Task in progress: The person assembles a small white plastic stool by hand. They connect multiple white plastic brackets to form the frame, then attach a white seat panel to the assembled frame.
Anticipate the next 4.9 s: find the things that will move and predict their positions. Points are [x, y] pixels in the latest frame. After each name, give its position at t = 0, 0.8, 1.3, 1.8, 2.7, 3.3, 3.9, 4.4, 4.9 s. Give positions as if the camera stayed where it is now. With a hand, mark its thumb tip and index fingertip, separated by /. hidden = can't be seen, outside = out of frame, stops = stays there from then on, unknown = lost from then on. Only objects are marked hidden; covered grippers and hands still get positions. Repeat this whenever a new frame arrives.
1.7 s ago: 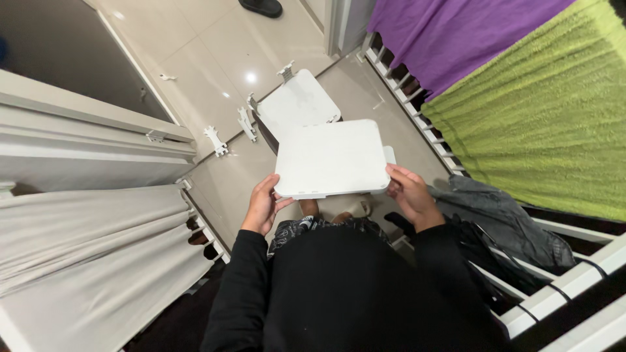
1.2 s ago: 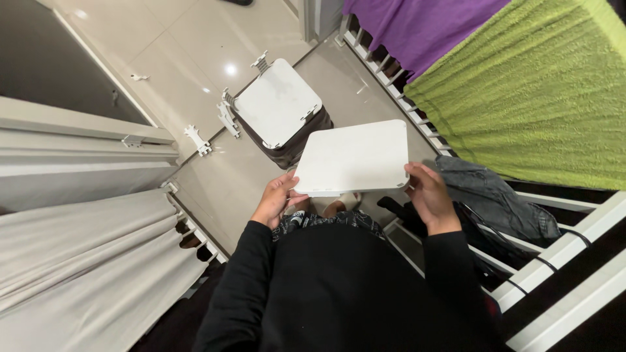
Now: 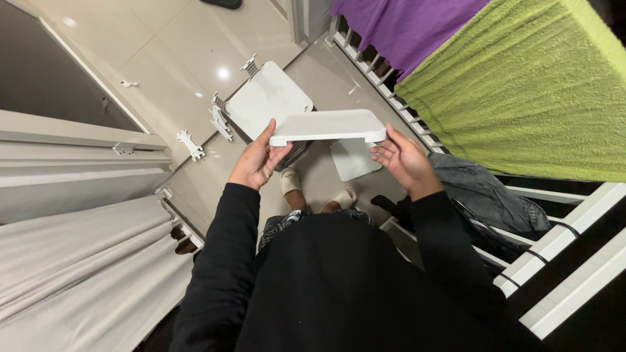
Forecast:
white plastic top panel: [329, 127] [329, 108] [340, 108] [338, 124] [264, 86] stops
white plastic base frame with legs: [266, 100] [266, 100] [266, 100] [266, 100] [220, 100] stops
left hand: [270, 120]/[286, 129] [273, 128]/[280, 126] [297, 145]/[295, 131] [298, 134]/[304, 128] [246, 114]/[234, 95] [244, 116]/[233, 97] stops
right hand: [391, 128]/[379, 133] [382, 147]/[375, 149] [380, 137]/[390, 117] [297, 131]/[296, 122] [244, 96]/[251, 87] stops

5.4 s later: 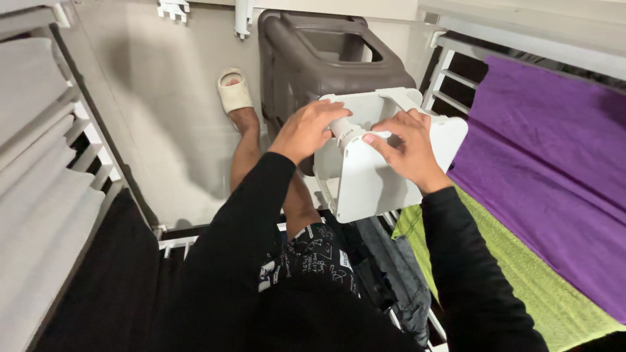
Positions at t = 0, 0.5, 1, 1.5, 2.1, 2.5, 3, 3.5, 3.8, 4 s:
white plastic top panel: [397, 167] [397, 171] [393, 174] [390, 163] [389, 153] [352, 154] [330, 155] [363, 200] [339, 193] [334, 198]
white plastic base frame with legs: [360, 125] [361, 120] [356, 123] [327, 146] [321, 160] [324, 182] [328, 209] [342, 264] [322, 259] [316, 264]
left hand: [330, 135]/[347, 111] [347, 153]/[342, 124] [346, 152]/[337, 125] [335, 228]/[327, 195] [331, 216]/[323, 191] [323, 209]/[316, 192] [309, 184]/[309, 185] [315, 207]/[316, 203] [293, 187]/[292, 190] [292, 211]/[277, 193]
right hand: [365, 142]/[374, 135] [354, 147]/[360, 129] [350, 145]/[355, 128] [380, 192]/[386, 191] [342, 223]/[346, 211] [348, 195]/[342, 193] [323, 198]/[329, 186] [346, 248]/[340, 242] [329, 227]/[323, 226] [322, 230]/[315, 225]

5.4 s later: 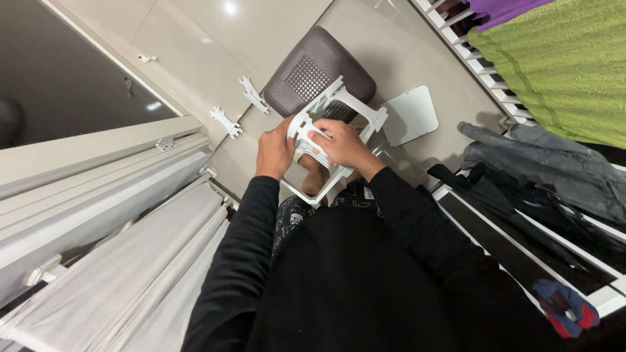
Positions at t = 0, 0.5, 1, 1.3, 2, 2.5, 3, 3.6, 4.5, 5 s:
white plastic top panel: [315, 109] [316, 112] [314, 104] [312, 90] [293, 114] [297, 122] [297, 120] [298, 120] [300, 120] [278, 79]
white plastic base frame with legs: [342, 156] [342, 159] [342, 148] [354, 120] [339, 122] [342, 135] [343, 135] [343, 135] [345, 133] [334, 61]
left hand: [291, 136]/[296, 113] [305, 150]/[293, 119] [297, 146]/[290, 122] [302, 147]/[294, 129] [291, 127]/[289, 115] [291, 130]/[290, 110] [293, 129]/[289, 108] [293, 129]/[290, 108] [302, 133]/[294, 104] [277, 107]/[275, 102]
right hand: [309, 134]/[309, 135] [308, 133]/[305, 139] [305, 136]/[305, 141] [307, 134]/[306, 138] [311, 136]/[310, 133] [313, 101]/[310, 94] [314, 100]/[309, 94] [314, 101]/[307, 95] [308, 107]/[306, 105] [323, 136]/[318, 131]

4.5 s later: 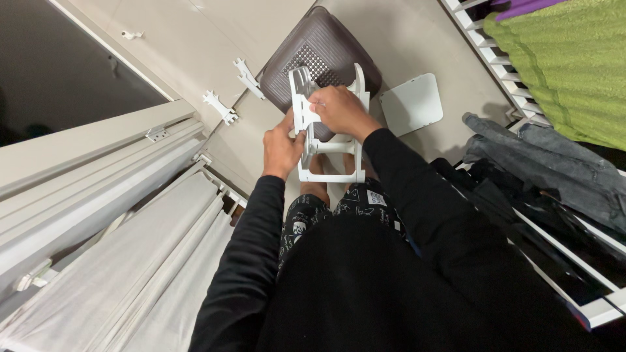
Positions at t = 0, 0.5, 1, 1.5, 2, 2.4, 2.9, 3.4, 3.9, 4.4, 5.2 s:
white plastic top panel: [302, 119] [282, 76] [283, 108] [312, 100] [313, 72] [307, 91] [305, 90] [308, 91] [310, 93] [310, 93] [288, 80]
white plastic base frame with legs: [349, 135] [343, 60] [333, 91] [361, 121] [375, 77] [362, 86] [359, 85] [364, 86] [365, 89] [366, 90] [344, 82]
left hand: [305, 133]/[297, 102] [280, 107]/[278, 99] [292, 133]/[284, 117] [303, 154]/[299, 141] [311, 124]/[300, 101] [298, 140]/[290, 107] [293, 141]/[290, 112] [289, 139]/[288, 115] [289, 138]/[290, 122] [289, 137]/[290, 121] [309, 138]/[305, 125]
right hand: [312, 106]/[310, 103] [326, 138]/[322, 133] [318, 148]/[315, 141] [326, 96]/[333, 80] [313, 124]/[324, 100] [307, 130]/[316, 111] [310, 137]/[317, 121] [308, 137]/[317, 122] [307, 138]/[315, 111] [303, 133]/[312, 106] [314, 107]/[318, 107]

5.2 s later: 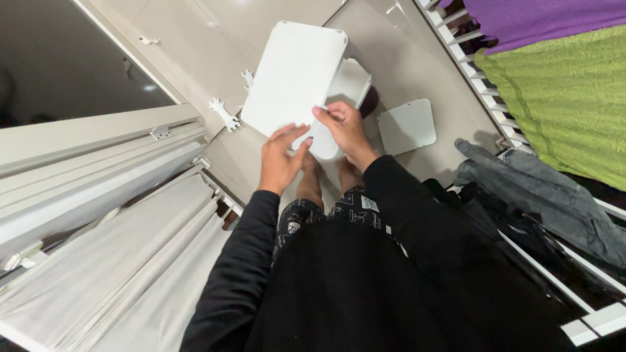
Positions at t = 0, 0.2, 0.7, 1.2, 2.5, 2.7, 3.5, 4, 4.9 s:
white plastic top panel: [294, 83] [297, 84] [324, 89] [321, 93] [327, 94] [329, 91] [335, 99] stops
white plastic base frame with legs: [347, 90] [349, 84] hidden hidden hidden hidden [323, 46] [322, 48] hidden
left hand: [309, 140]/[306, 127] [307, 143]/[305, 131] [280, 109]/[272, 100] [285, 122]/[282, 121] [288, 119]/[282, 107] [291, 120]/[286, 108] [278, 61]/[281, 52] [275, 58]/[277, 50] [297, 130]/[293, 124]
right hand: [317, 111]/[320, 112] [326, 114]/[331, 109] [365, 112]/[368, 104] [368, 102]/[371, 93] [372, 106]/[377, 94] [374, 105]/[377, 93] [369, 34]/[363, 30] [365, 36]/[360, 34] [370, 84]/[374, 74]

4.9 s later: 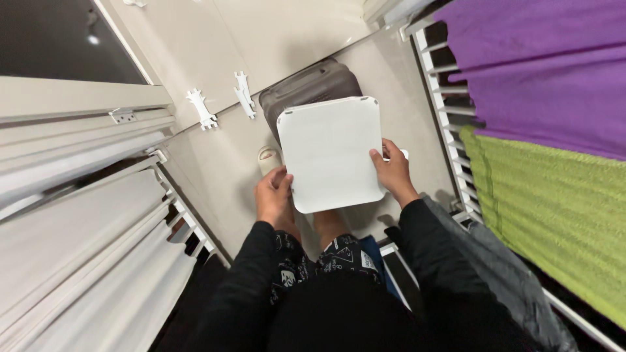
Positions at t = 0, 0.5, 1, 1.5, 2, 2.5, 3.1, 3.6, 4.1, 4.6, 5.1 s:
white plastic top panel: [332, 154] [333, 141] [287, 127] stops
white plastic bracket: [245, 102] [245, 102] [245, 102] [245, 102] [245, 102] [245, 102] [245, 102] [245, 102] [245, 102] [234, 105] [223, 115]
left hand: [290, 176]/[287, 168] [296, 175]/[291, 170] [295, 223]/[326, 205] [187, 280]/[199, 252] [141, 269]/[155, 256] [150, 290]/[177, 267] [171, 256]/[190, 241] [120, 190]/[134, 189] [170, 146]/[171, 146] [177, 139]/[179, 141] [164, 143]/[165, 145]
right hand: [372, 150]/[376, 141] [377, 129]/[385, 113] [302, 291]/[289, 252] [259, 240]/[252, 228] [229, 274]/[233, 269] [268, 284]/[267, 268] [267, 219]/[265, 211] [207, 171]/[206, 166] [212, 127]/[217, 125] [212, 106]/[221, 106] [200, 118]/[209, 117]

